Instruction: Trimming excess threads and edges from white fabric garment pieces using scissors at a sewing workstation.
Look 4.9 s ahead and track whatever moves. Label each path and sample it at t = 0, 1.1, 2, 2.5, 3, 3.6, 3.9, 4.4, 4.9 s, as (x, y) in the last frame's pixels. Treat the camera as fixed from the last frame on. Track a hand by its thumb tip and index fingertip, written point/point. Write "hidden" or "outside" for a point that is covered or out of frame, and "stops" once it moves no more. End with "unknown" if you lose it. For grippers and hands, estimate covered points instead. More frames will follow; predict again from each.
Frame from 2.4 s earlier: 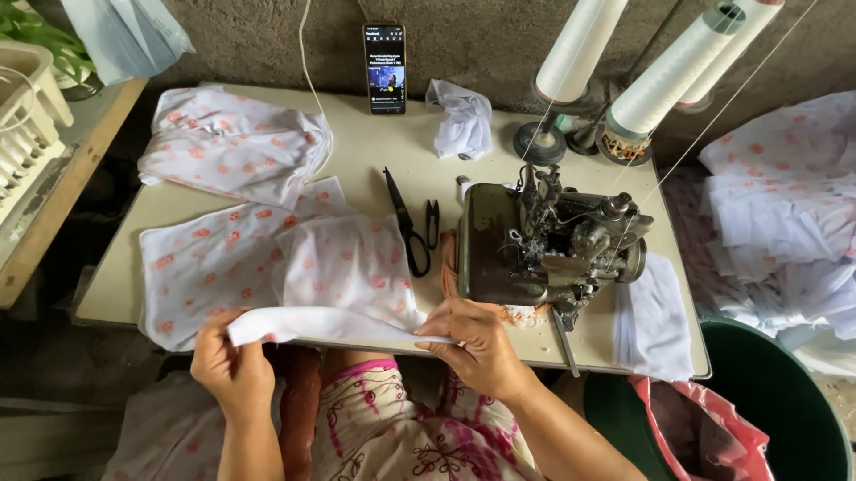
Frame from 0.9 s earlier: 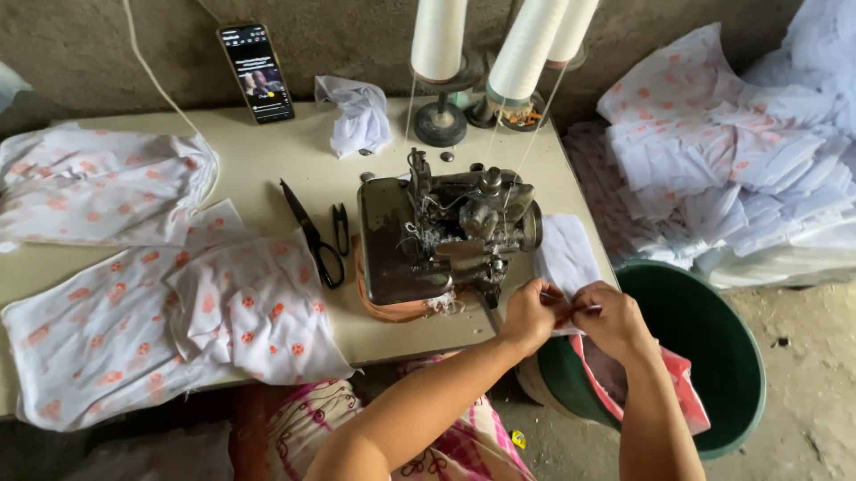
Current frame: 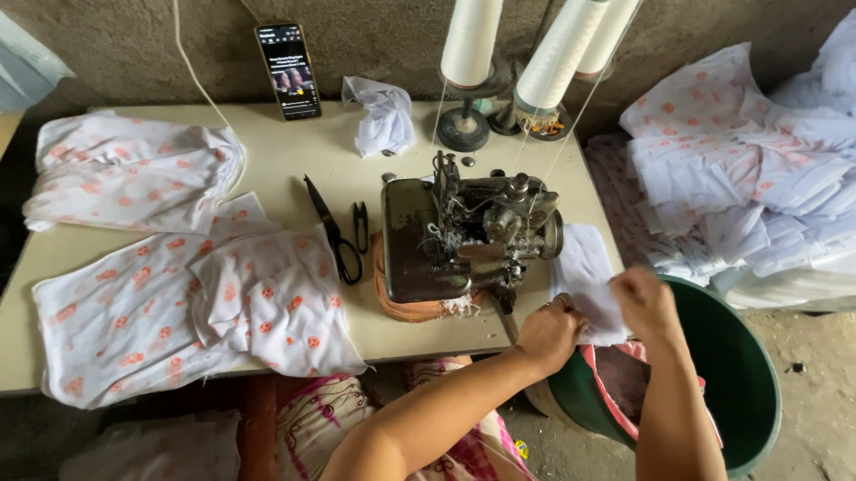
white fabric strip: (598, 313) (627, 325) (596, 303) stops
white fabric strip: hidden hidden hidden (574, 325) (577, 320) (781, 264) (513, 351) (329, 347) (327, 339)
left hand: (585, 329)/(580, 329) (575, 363)/(575, 353) (563, 318)/(550, 290) (559, 312)/(545, 290) (553, 307)/(543, 294) (561, 341)/(573, 321) (526, 387)/(506, 329) (316, 328)/(317, 336) (277, 341)/(274, 328)
right hand: (614, 289)/(612, 287) (661, 256)/(665, 254) (574, 317)/(575, 314) (577, 314)/(577, 308) (585, 311)/(583, 301) (778, 259)/(788, 255) (519, 354)/(512, 343) (359, 380)/(359, 366) (382, 355)/(377, 352)

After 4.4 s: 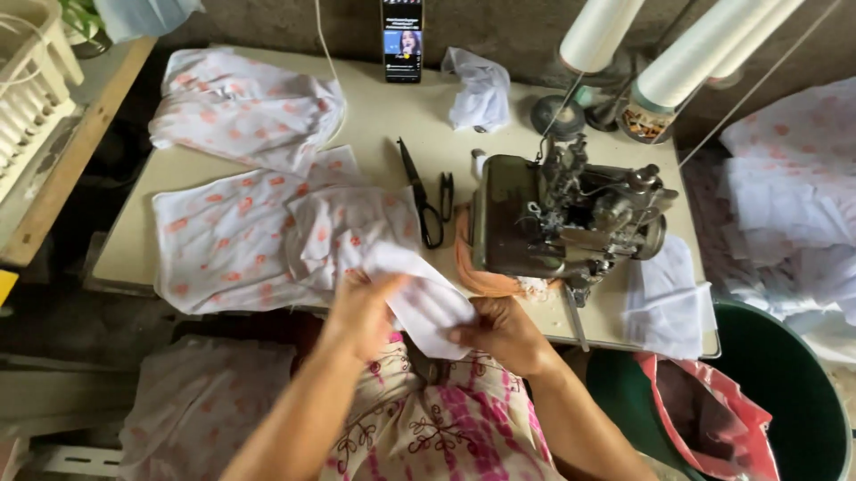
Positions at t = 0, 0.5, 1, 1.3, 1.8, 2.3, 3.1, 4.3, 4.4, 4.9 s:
white fabric strip: (421, 299) (407, 295) (407, 305) (407, 307) (406, 291) (407, 277) (508, 290) (531, 285) (533, 289) (538, 277)
white fabric piece with orange print: (350, 238) (350, 238) (350, 238) (355, 247) (361, 257) (365, 255) (415, 256) (423, 254) (424, 253) (429, 247)
left hand: (416, 279)/(413, 287) (360, 288)/(360, 275) (372, 293)/(361, 296) (371, 290)/(352, 280) (387, 238)/(381, 237) (398, 226)/(400, 219) (512, 231)/(514, 230) (537, 299)/(550, 277) (536, 302)/(550, 278) (536, 292)/(550, 281)
right hand: (442, 336)/(444, 324) (456, 320)/(453, 316) (453, 308)/(458, 312) (453, 308)/(457, 303) (421, 317)/(422, 296) (415, 299)/(417, 296) (514, 352)/(516, 354) (545, 326)/(539, 318) (551, 297)/(543, 285) (562, 292)/(551, 281)

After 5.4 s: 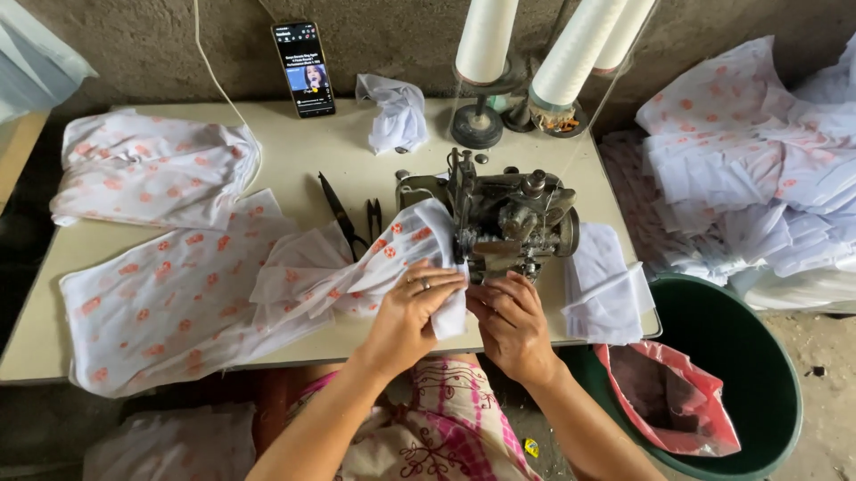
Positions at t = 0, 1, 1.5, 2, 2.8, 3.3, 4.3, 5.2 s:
white fabric strip: (445, 265) (429, 222) (422, 215) (415, 221) (435, 326) (201, 194) (199, 143) hidden
white fabric piece with orange print: (348, 278) (344, 266) (338, 265) (313, 273) (329, 309) (283, 256) (238, 182) (256, 197)
white fabric piece with orange print: (169, 303) (169, 303) (169, 303) (169, 303) (169, 303) (169, 303) (169, 303) (187, 304)
left hand: (461, 309)/(466, 292) (456, 289)/(456, 292) (456, 285)/(458, 274) (428, 236)/(405, 187) (431, 360)/(435, 324) (247, 221)/(251, 225) (227, 175)/(210, 166) (277, 296)/(278, 294)
right hand: (477, 306)/(466, 302) (476, 295)/(469, 296) (508, 308)/(494, 307) (437, 347)/(435, 338) (399, 353)/(387, 338) (368, 346)/(366, 312) (369, 372)/(367, 362) (319, 355)/(322, 330)

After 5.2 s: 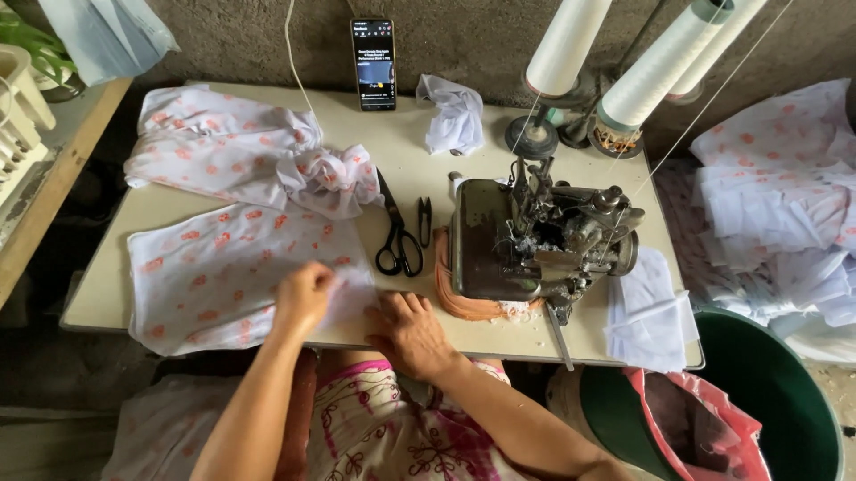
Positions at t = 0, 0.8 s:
white fabric piece with orange print: (247, 274) (273, 293)
left hand: (326, 278)/(327, 276) (358, 287)/(359, 275)
right hand: (366, 340)/(371, 316) (387, 311)/(393, 270)

